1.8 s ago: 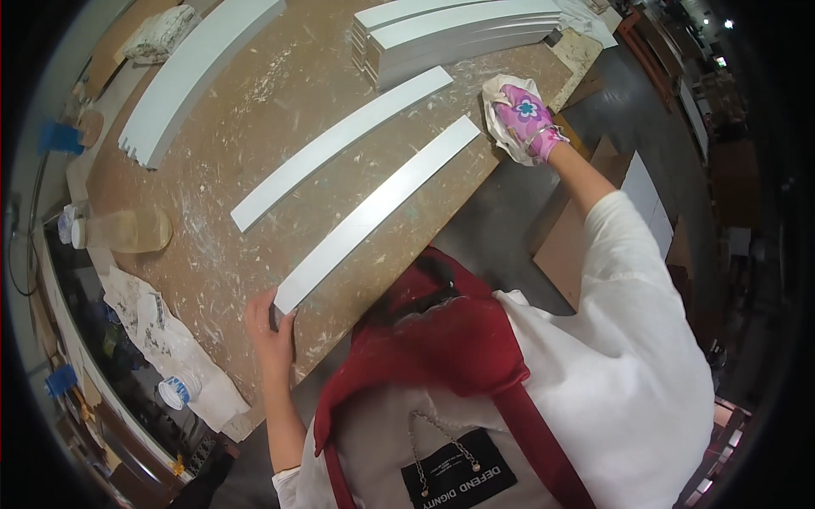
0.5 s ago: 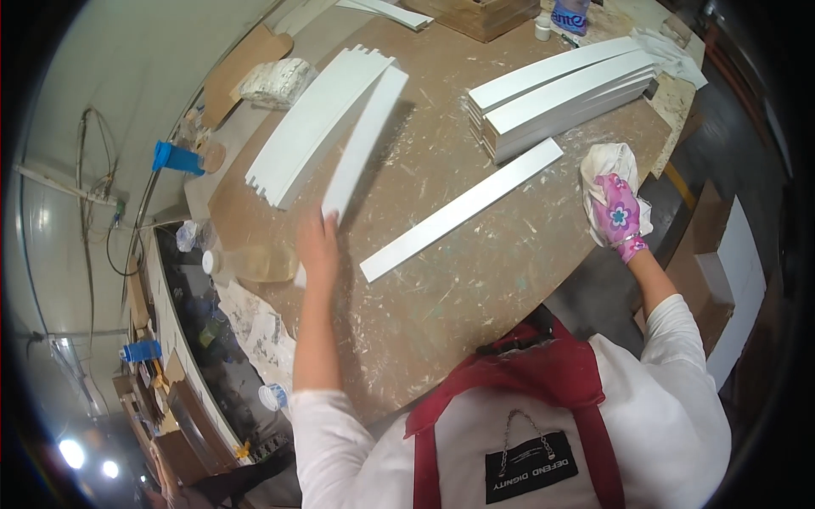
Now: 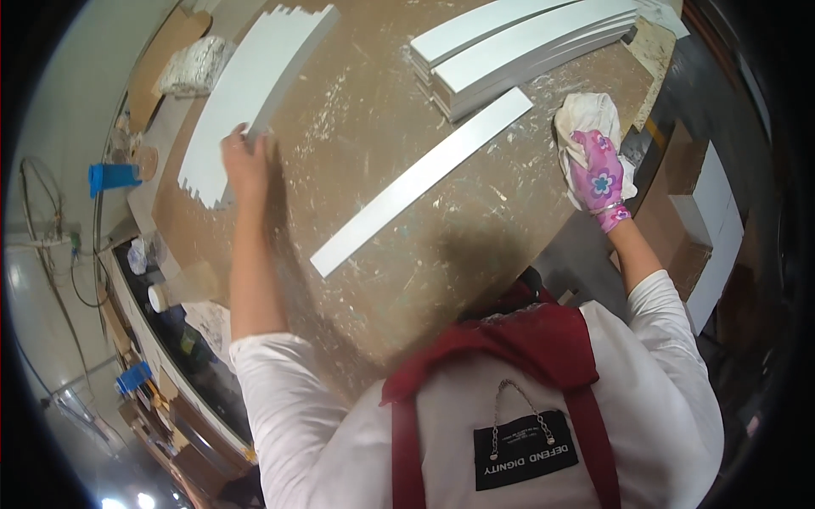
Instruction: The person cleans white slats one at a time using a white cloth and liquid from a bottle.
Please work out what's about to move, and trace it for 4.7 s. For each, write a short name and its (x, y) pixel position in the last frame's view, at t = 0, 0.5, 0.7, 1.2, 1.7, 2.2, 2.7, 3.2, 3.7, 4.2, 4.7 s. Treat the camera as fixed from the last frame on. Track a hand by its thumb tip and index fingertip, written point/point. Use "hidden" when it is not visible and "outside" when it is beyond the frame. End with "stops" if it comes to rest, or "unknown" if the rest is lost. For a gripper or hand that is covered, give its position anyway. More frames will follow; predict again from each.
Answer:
white cloth: (588, 140) (548, 164) (463, 200) (572, 158) (414, 243) (511, 187) (416, 269) (414, 258) (375, 268) (546, 202) (480, 191)
white slat: (420, 177) (454, 226) (465, 238) (464, 236) (468, 218) (471, 218) (471, 218) (471, 218) (471, 218) (471, 218) (451, 235)
clear bottle with white cap: (194, 286) (194, 286) (194, 286) (194, 286) (194, 286) (194, 286) (253, 242) (293, 280) (289, 256) (203, 255) (204, 260)
left hand: (266, 138)/(254, 129) (408, 279)/(391, 253) (421, 289)/(406, 265) (382, 323)/(360, 299) (379, 316)/(336, 293) (280, 304)/(234, 296) (266, 242)/(235, 224) (306, 265)/(317, 239) (282, 262)/(258, 231) (218, 261)/(187, 257) (386, 316)/(359, 291)
right hand: (575, 157)/(576, 137) (528, 195)/(522, 182) (479, 220)/(470, 197) (575, 161)/(569, 146) (420, 275)/(414, 267) (546, 160)/(519, 140) (428, 253)/(407, 234) (404, 244)/(384, 233) (398, 228)/(376, 225) (579, 198)/(561, 164) (472, 220)/(473, 206)

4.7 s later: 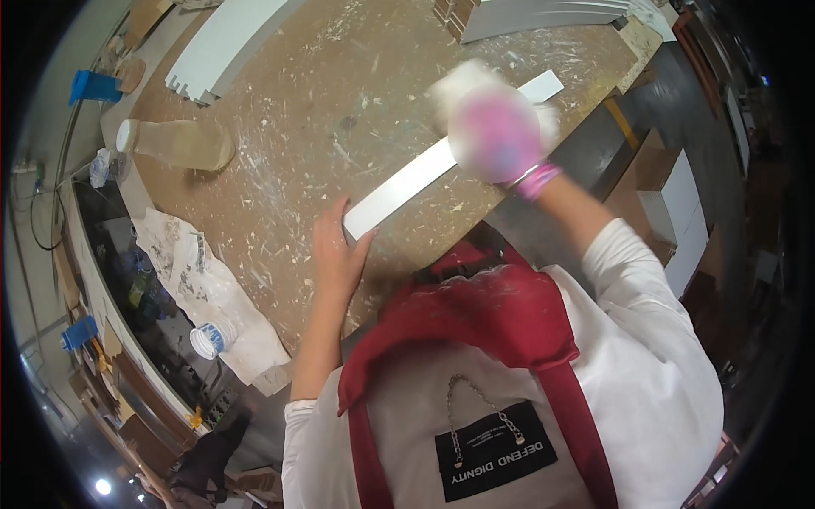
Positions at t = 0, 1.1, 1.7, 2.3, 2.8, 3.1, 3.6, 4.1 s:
white cloth: (481, 108) (425, 129) (418, 148) (555, 82) stops
white slat: (446, 154) (400, 195) (402, 200) (403, 179) (323, 78) (306, 12) hidden hidden
left hand: (370, 231)/(346, 196) (349, 214)/(374, 220) (334, 270)/(342, 261) (380, 224)/(362, 194) (313, 113)/(286, 85) (286, 38)/(280, 14) (492, 9)/outside (473, 32)/outside
right hand: (471, 135)/(473, 123) (444, 172)/(434, 146) (429, 172)/(427, 155) (549, 85)/(547, 75) (550, 91)/(550, 81) (548, 93)/(551, 82) (538, 97)/(539, 86) (550, 91)/(548, 87)

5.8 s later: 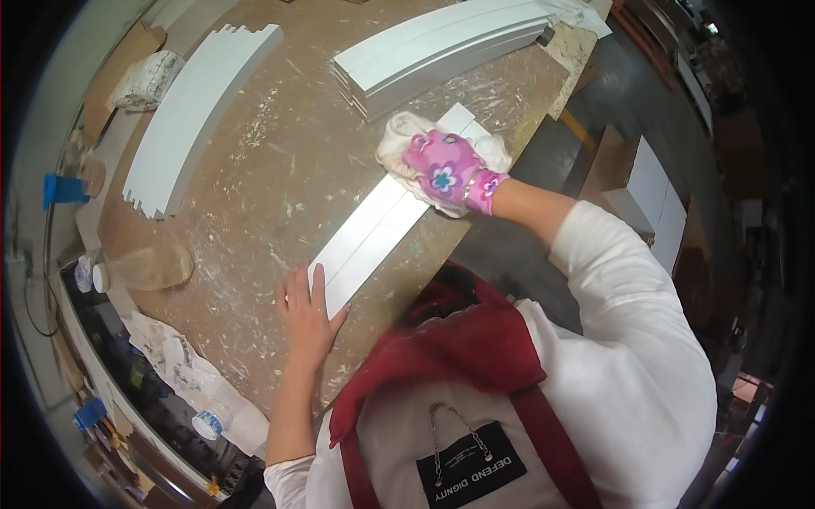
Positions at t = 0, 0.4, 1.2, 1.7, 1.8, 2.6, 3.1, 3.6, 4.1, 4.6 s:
white cloth: (427, 155) (461, 123) (470, 112) (482, 114) (457, 124) (498, 103) (513, 115) (495, 131) (531, 117) (507, 118)
white slat: (397, 223) (403, 220) (409, 214) (415, 203) (408, 212) (419, 208) (412, 213) stops
white slat: (381, 206) (389, 201) (391, 195) (396, 184) (390, 193) (402, 189) (395, 194) stops
right hand: (447, 151)/(437, 131) (460, 141)/(451, 124) (451, 125)/(455, 118) (451, 119)/(453, 112) (429, 122)/(432, 120) (481, 106)/(480, 103) (492, 111)/(494, 108) (483, 142)/(478, 120) (505, 117)/(506, 112) (489, 126)/(484, 114)

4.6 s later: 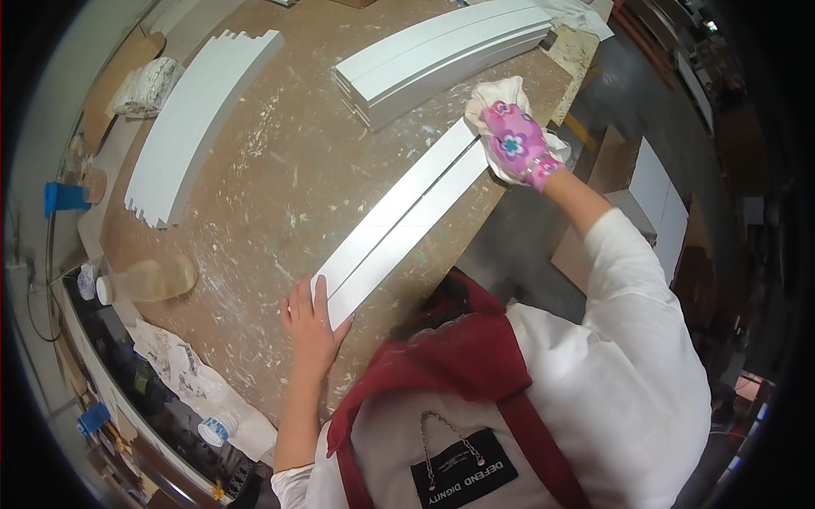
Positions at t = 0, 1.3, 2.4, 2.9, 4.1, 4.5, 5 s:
white cloth: (507, 125) (536, 128) (461, 169) (378, 221) (375, 256) (450, 211) (336, 288)
white slat: (415, 224) (410, 229) (402, 232) (371, 267) (358, 277) (377, 256) (392, 252)
white slat: (393, 202) (398, 210) (386, 232) (341, 278) (325, 272) stops
left hand: (346, 318)/(317, 278) (383, 276)/(366, 234) (345, 311)/(299, 271) (335, 322)/(292, 290) (324, 337)/(309, 318) (324, 329)/(288, 306) (330, 347)/(278, 327)
right hand: (490, 133)/(484, 121) (510, 109)/(507, 110) (435, 182)/(426, 174) (372, 242)/(367, 235) (374, 268)/(363, 254) (436, 202)/(431, 193) (330, 322)/(324, 313)

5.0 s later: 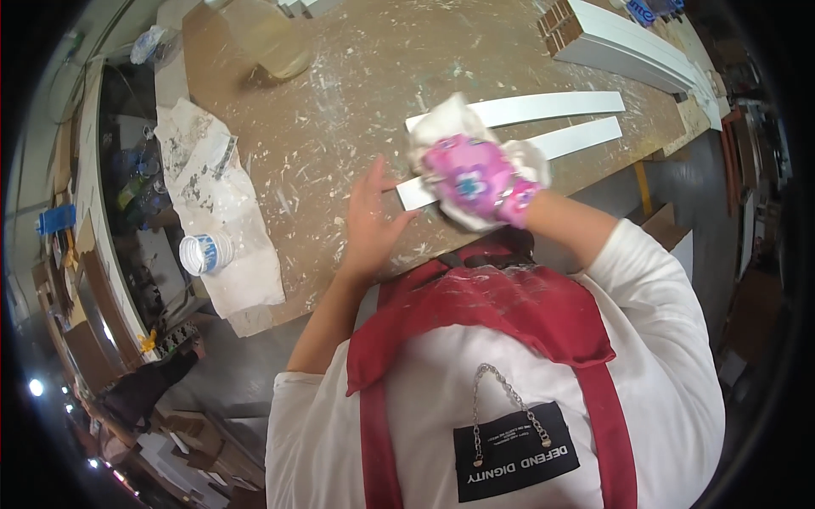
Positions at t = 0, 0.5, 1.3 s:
white cloth: (465, 153) (451, 160) (511, 135)
white slat: (545, 148) (536, 149) (457, 180)
left hand: (411, 211)/(378, 156) (411, 212)/(380, 162) (503, 215)/(515, 191)
right hand: (435, 182)/(433, 171) (430, 190)/(421, 175) (501, 162)/(479, 146)

